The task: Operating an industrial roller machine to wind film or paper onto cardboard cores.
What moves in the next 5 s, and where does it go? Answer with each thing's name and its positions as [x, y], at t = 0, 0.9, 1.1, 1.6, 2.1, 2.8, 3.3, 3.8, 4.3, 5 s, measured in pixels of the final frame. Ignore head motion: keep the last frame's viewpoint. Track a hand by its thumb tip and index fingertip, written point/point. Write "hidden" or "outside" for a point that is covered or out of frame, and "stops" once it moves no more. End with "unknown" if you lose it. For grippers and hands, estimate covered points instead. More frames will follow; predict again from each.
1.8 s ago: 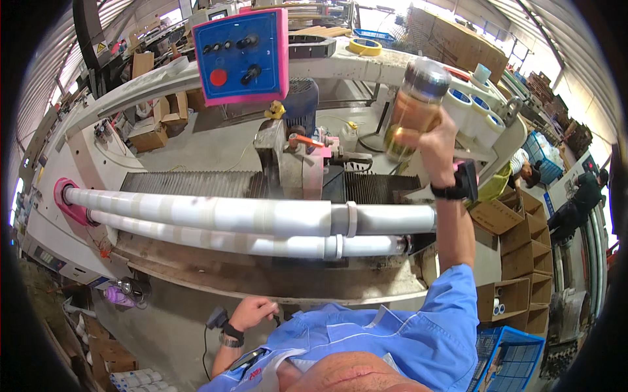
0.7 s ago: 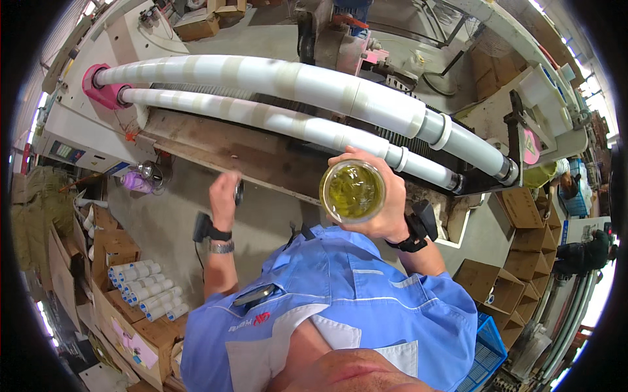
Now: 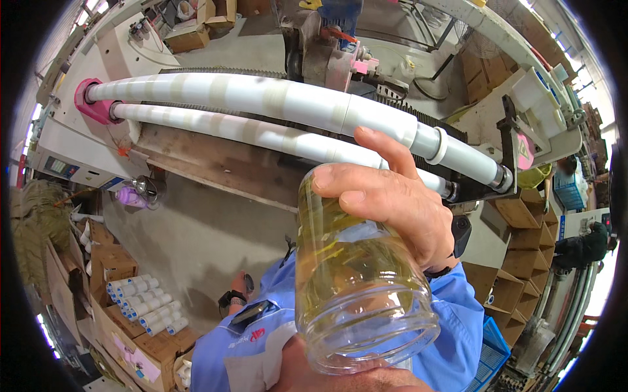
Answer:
glass tea bottle: [358, 269] [452, 359] [435, 374] [464, 370] [467, 391] [413, 289] [420, 310] [446, 358] [451, 365] [389, 171]
metal bottle lid: [248, 283] [253, 276] [256, 273] [255, 272] [255, 272] [256, 275] [254, 277] [255, 271] [253, 236] [436, 157]
left hand: [241, 271]/[247, 275] [252, 265]/[252, 263] [251, 263]/[253, 264] [254, 264]/[254, 261] [254, 265]/[254, 264] [255, 270]/[254, 270] [255, 269]/[254, 268] [251, 261]/[253, 264] [246, 220]/[252, 221] [404, 155]/[400, 90]
right hand: [333, 230]/[338, 198] [391, 279]/[494, 276] [380, 289]/[492, 291] [381, 297]/[511, 299] [376, 325]/[509, 326] [356, 245]/[408, 154] [361, 267]/[414, 191] [381, 269]/[503, 269] [378, 271]/[507, 284] [359, 206]/[377, 142]

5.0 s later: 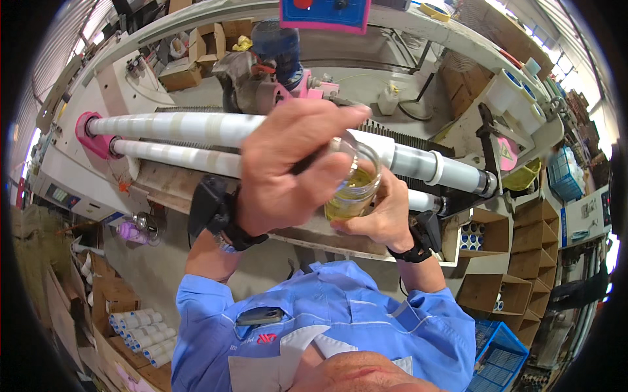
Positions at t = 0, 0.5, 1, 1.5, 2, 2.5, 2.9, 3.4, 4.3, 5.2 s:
glass tea bottle: [353, 186] [411, 164] [489, 30] [488, 24] [474, 22] stops
metal bottle lid: [334, 157] [473, 96] [504, 10] [496, 12] [484, 7] stops
thick white film roll: [231, 129] [231, 129] [231, 129] [231, 129] [231, 129] [189, 136] [180, 131] [172, 128] stops
left hand: [345, 167]/[348, 118] [435, 163]/[451, 98] [332, 210]/[330, 207] [292, 329]/[288, 323] [271, 292]/[274, 295] [226, 325]/[230, 327] [239, 340]/[237, 337] [198, 289]/[203, 291] [185, 278]/[189, 279] [192, 286]/[195, 283]
right hand: [337, 223]/[348, 165] [387, 209]/[387, 151] [480, 33]/[488, 25] [482, 32]/[484, 29] [481, 50]/[480, 44] [269, 144]/[267, 112] [261, 144]/[265, 116] [261, 142]/[259, 116] [270, 137]/[267, 112] [239, 142]/[247, 118]

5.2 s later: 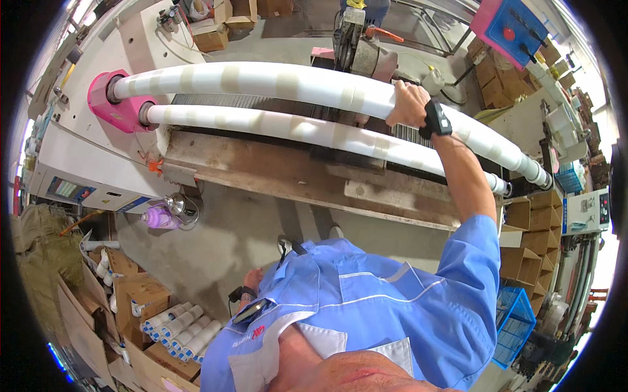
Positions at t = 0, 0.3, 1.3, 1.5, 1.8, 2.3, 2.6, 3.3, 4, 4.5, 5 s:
thick white film roll: [358, 94] [354, 93] [341, 92] [340, 91] [332, 89] [323, 85] [340, 85] [318, 81] [314, 82] [326, 84] [323, 89]
left hand: [262, 276]/[263, 271] [266, 281]/[267, 276] [269, 271]/[269, 267] [270, 267]/[270, 263] [271, 266]/[271, 263] [270, 273]/[269, 271] [267, 275]/[268, 275] [262, 274]/[262, 273] [255, 284]/[256, 279] [248, 276]/[247, 272] [251, 277]/[251, 273]
right hand: [394, 119]/[398, 93] [391, 121]/[396, 85] [395, 121]/[396, 87] [394, 120]/[396, 87] [392, 119]/[395, 88] [399, 114]/[400, 85] [393, 116]/[395, 79] [348, 106]/[347, 66] [343, 102]/[348, 66] [334, 94]/[347, 59] [340, 107]/[338, 74]

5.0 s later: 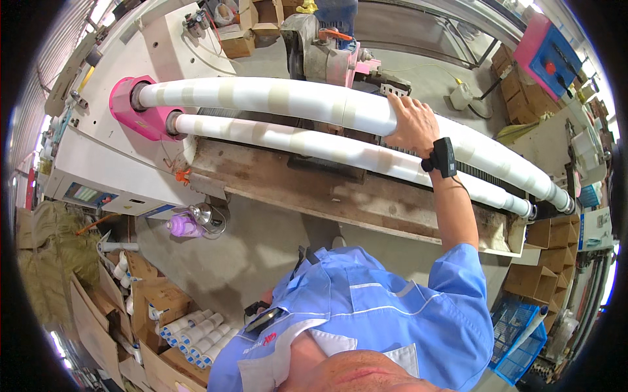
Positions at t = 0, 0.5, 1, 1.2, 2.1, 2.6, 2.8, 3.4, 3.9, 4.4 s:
thick white film roll: [373, 114] [370, 113] [356, 109] [354, 106] [331, 101] [329, 100] [321, 99] stops
left hand: [280, 291]/[279, 287] [279, 292]/[279, 288] [266, 293]/[264, 288] [257, 272]/[258, 271] [263, 277]/[262, 276] [264, 286]/[266, 282] [269, 285]/[271, 281] [273, 287]/[273, 284] [272, 281]/[272, 278] [271, 280]/[269, 279]
right hand: [393, 135]/[392, 101] [394, 133]/[392, 101] [390, 124]/[403, 98] [386, 130]/[401, 97] [353, 130]/[349, 86] [342, 118]/[345, 87] [340, 116]/[339, 80] [343, 118]/[335, 80] [343, 119]/[340, 78] [346, 119]/[343, 78]

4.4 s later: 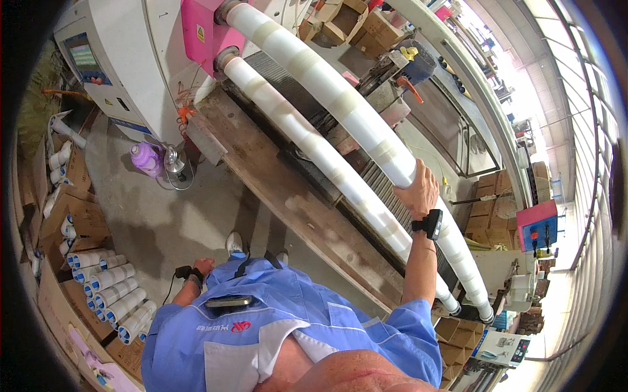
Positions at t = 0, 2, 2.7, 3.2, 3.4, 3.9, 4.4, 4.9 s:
thick white film roll: [392, 159] [396, 163] [401, 171] [408, 182] [407, 183] [409, 188] [405, 183] [405, 179]
left hand: [215, 266]/[211, 263] [270, 215]/[270, 202] [401, 150]/[385, 137] [347, 221]/[359, 195] [328, 203]/[336, 178] [321, 172]/[339, 159] [348, 217]/[362, 210] [406, 164]/[389, 143]
right hand: [400, 189]/[420, 160] [400, 185]/[417, 158] [396, 190]/[416, 164] [407, 203]/[428, 178] stops

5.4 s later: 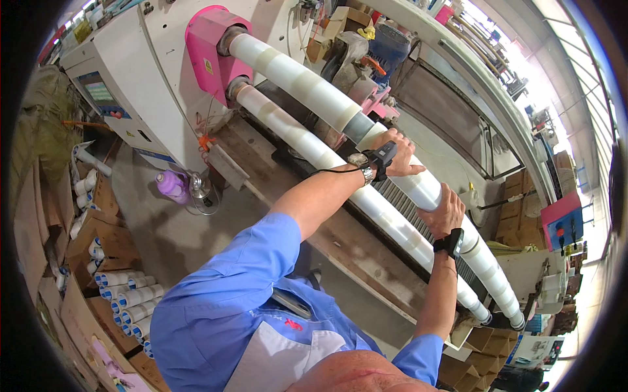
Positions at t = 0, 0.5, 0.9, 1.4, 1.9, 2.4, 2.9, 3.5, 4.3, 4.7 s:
thick white film roll: [420, 186] [418, 184] [415, 181] [420, 188] [413, 182] [415, 183] [415, 182] [415, 182] [413, 180] [402, 170]
left hand: [420, 171]/[405, 151] [417, 167]/[403, 148] [411, 165]/[398, 147] [368, 128]/[359, 112] [387, 141]/[373, 124] [390, 141]/[376, 125] [389, 139]/[375, 124] [388, 138]/[375, 123] stops

